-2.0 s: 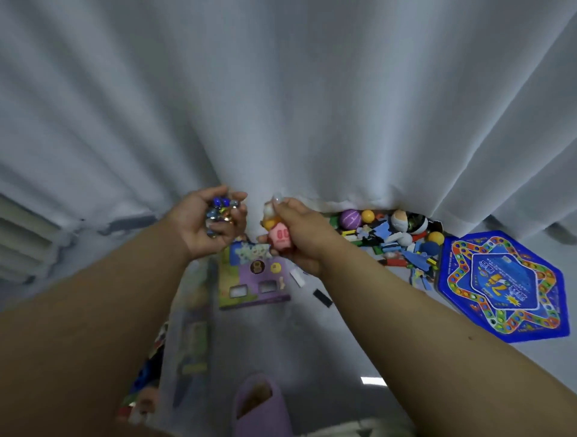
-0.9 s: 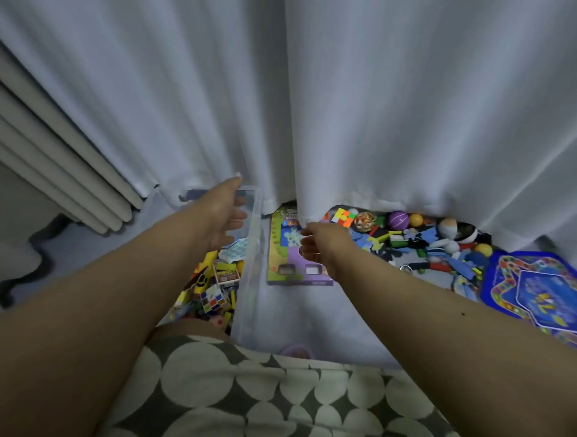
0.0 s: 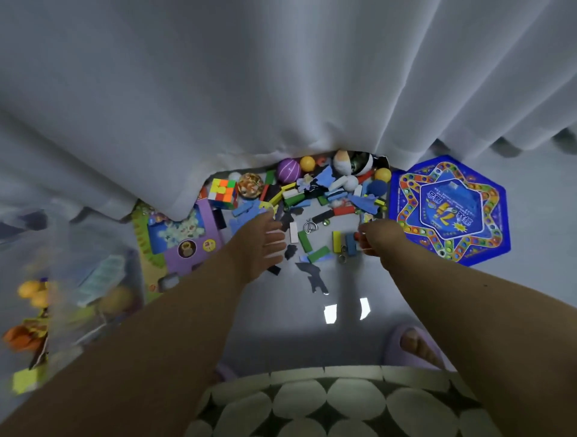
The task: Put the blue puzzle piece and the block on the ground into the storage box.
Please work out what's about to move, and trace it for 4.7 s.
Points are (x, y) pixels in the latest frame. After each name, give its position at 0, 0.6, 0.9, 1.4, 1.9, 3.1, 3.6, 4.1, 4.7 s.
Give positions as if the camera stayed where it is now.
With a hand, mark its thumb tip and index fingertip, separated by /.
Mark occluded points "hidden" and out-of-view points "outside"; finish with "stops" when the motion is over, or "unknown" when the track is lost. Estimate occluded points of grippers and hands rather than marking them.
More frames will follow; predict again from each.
large blue puzzle piece: (363, 204) (363, 204) (363, 204) (363, 204) (355, 206) (308, 228) (307, 237) (306, 234) (304, 239)
left hand: (277, 211)/(287, 227) (306, 270)/(286, 246) (300, 263)/(284, 246) (299, 218)/(321, 225) (306, 227)/(322, 235) (308, 215)/(318, 215) (293, 220)/(315, 220) (300, 216)/(317, 214) (291, 222)/(308, 226)
right hand: (358, 229)/(359, 232) (337, 238)/(332, 217) (329, 231)/(317, 216) (312, 222)/(311, 221) (365, 210)/(362, 194) (363, 205)/(365, 197) (376, 211)/(378, 204) (348, 207)/(350, 202) (358, 211)/(355, 200)

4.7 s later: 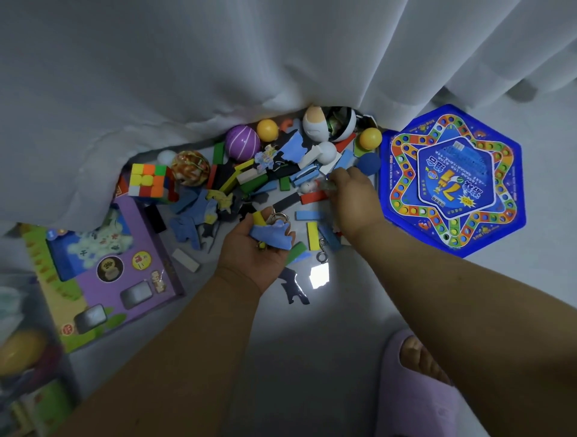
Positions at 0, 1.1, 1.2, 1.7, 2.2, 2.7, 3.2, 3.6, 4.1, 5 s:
large blue puzzle piece: (272, 236) (276, 241) (278, 240) (272, 233) (265, 242) (260, 236) (255, 236) (253, 232) (259, 233) (251, 246)
handful of blocks and puzzle pieces: hidden (343, 221) (343, 221) (343, 221) (332, 214) (318, 214) (321, 211) (321, 205) (321, 207) (330, 212)
left hand: (251, 217)/(276, 217) (257, 221)/(283, 222) (259, 221)/(283, 221) (251, 216)/(279, 215) (246, 225)/(270, 222) (240, 220)/(265, 219) (237, 221)/(259, 220) (238, 214)/(258, 213) (239, 217)/(260, 213) (225, 230)/(252, 225)
right hand: (340, 192)/(336, 177) (377, 219)/(381, 214) (369, 217)/(373, 212) (334, 212)/(354, 193) (304, 232)/(333, 196) (308, 220)/(329, 204) (311, 219)/(328, 203) (319, 220)/(328, 201) (323, 206)/(328, 180) (331, 199)/(333, 194)

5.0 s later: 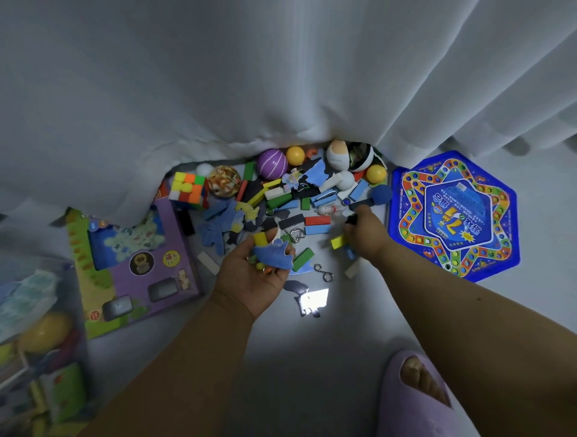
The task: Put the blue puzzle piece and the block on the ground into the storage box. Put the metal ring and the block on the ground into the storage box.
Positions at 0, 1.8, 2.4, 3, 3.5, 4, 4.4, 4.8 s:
right hand: (347, 221)/(349, 217) outside (116, 302)/(107, 308) (360, 282)/(358, 301) (402, 288)/(402, 307) (401, 285)/(403, 299) (373, 279)/(367, 287) (324, 272)/(338, 258)

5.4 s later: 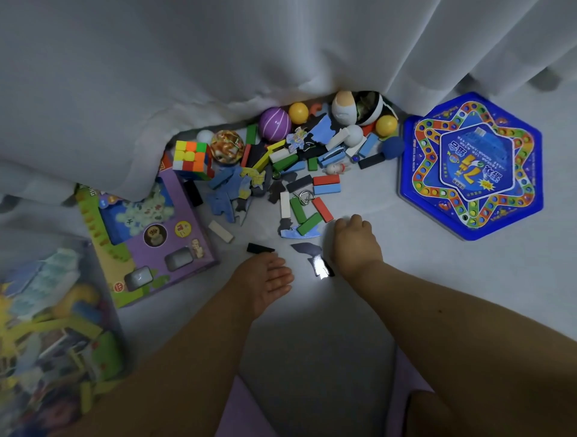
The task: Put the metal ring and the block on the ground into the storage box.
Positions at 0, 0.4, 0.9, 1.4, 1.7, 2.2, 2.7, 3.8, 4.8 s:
white block: hidden hidden (269, 286) (262, 288) (261, 271) hidden hidden (255, 268) (243, 266)
double metal ring: (341, 236) (345, 238) (261, 276) (253, 278) (250, 264) hidden hidden hidden hidden
dark gray puzzle piece: (312, 255) (312, 255) (310, 253) (306, 249) (266, 253) hidden hidden hidden hidden
light blue puzzle piece: (295, 233) (295, 233) (295, 233) (295, 233) (295, 233) (295, 233) (279, 243) (259, 243) (252, 244)
black block: (260, 249) (260, 249) (260, 249) (260, 249) (260, 249) (260, 249) hidden (251, 245) (243, 242)
green block: (298, 210) (298, 210) (298, 210) (298, 210) (298, 210) (298, 210) (287, 218) (263, 225) (259, 228)
red block: (322, 209) (322, 209) (322, 209) (322, 209) (322, 209) (322, 209) hidden (299, 223) hidden
twisted metal ring: (306, 197) (306, 197) (306, 197) (306, 197) (306, 197) (306, 197) (289, 203) (278, 212) (267, 215)
left hand: (278, 256)/(289, 265) (279, 252)/(291, 262) (268, 255)/(280, 263) (270, 261)/(261, 265) (237, 235)/(269, 240) (239, 254)/(247, 253) (263, 230)/(272, 239) (253, 225)/(259, 231) (249, 223)/(257, 225)
right hand: (335, 250)/(343, 224) (340, 238)/(349, 223) (317, 250)/(326, 234) (312, 255)/(313, 236) (275, 244)/(267, 251) (309, 223)/(314, 211) (286, 241)/(287, 201) (301, 231)/(280, 217) (270, 215)/(258, 203)

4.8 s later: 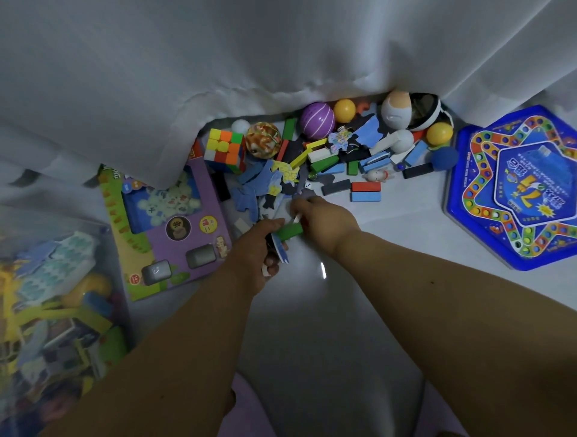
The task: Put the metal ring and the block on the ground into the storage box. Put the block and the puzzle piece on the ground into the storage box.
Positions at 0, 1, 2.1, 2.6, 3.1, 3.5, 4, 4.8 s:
white block: (266, 269) outside hidden hidden hidden hidden hidden hidden
light blue puzzle piece: (279, 248) outside hidden hidden hidden hidden hidden hidden
black block: (271, 245) outside hidden hidden hidden hidden hidden hidden
green block: (289, 232) outside hidden hidden hidden hidden hidden hidden
twisted metal ring: (297, 218) (92, 296) hidden hidden hidden hidden hidden hidden
white block: (243, 226) (243, 226) (243, 226) (243, 226) (243, 226) (243, 226) (243, 226) (262, 224)
light blue block: (365, 196) (365, 196) (365, 196) (365, 196) (365, 196) (365, 196) (365, 196) (356, 205)
left hand: (279, 225)/(287, 228) outside unknown
right hand: (302, 219)/(289, 204) (71, 300)/(50, 288) outside unknown

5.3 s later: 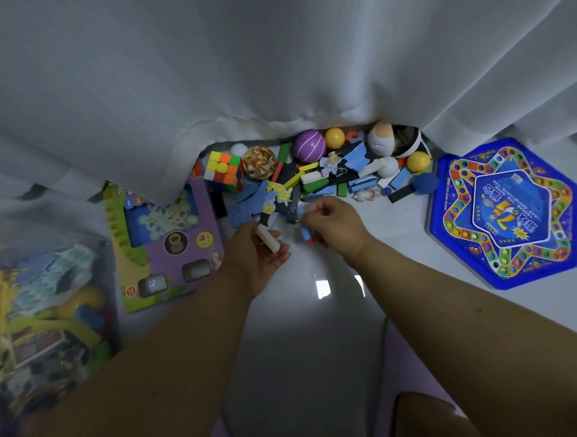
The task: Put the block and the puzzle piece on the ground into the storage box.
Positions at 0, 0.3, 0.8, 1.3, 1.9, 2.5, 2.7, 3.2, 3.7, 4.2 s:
red block: (311, 241) (268, 242) (267, 251) (281, 261) (283, 264) (270, 262) (258, 259) outside outside hidden
light blue block: (306, 233) (255, 237) hidden hidden hidden (263, 255) (251, 251) hidden hidden hidden
bunch of colored blocks and puzzle pieces: (321, 183) (321, 183) (310, 184) (312, 199) (314, 226) (311, 190) (313, 189) outside hidden hidden
left hand: (259, 222)/(281, 231) (249, 209)/(274, 220) (279, 220)/(280, 228) (292, 228)/(293, 230) (290, 239)/(294, 241) (268, 222)/(286, 234) (265, 217)/(274, 232) outside outside outside
right hand: (300, 218)/(306, 217) (292, 201)/(295, 201) (322, 198)/(313, 159) (324, 210)/(310, 179) (324, 230)/(311, 206) (292, 195)/(301, 179) (302, 181)/(304, 177) outside outside (35, 212)/(45, 277)

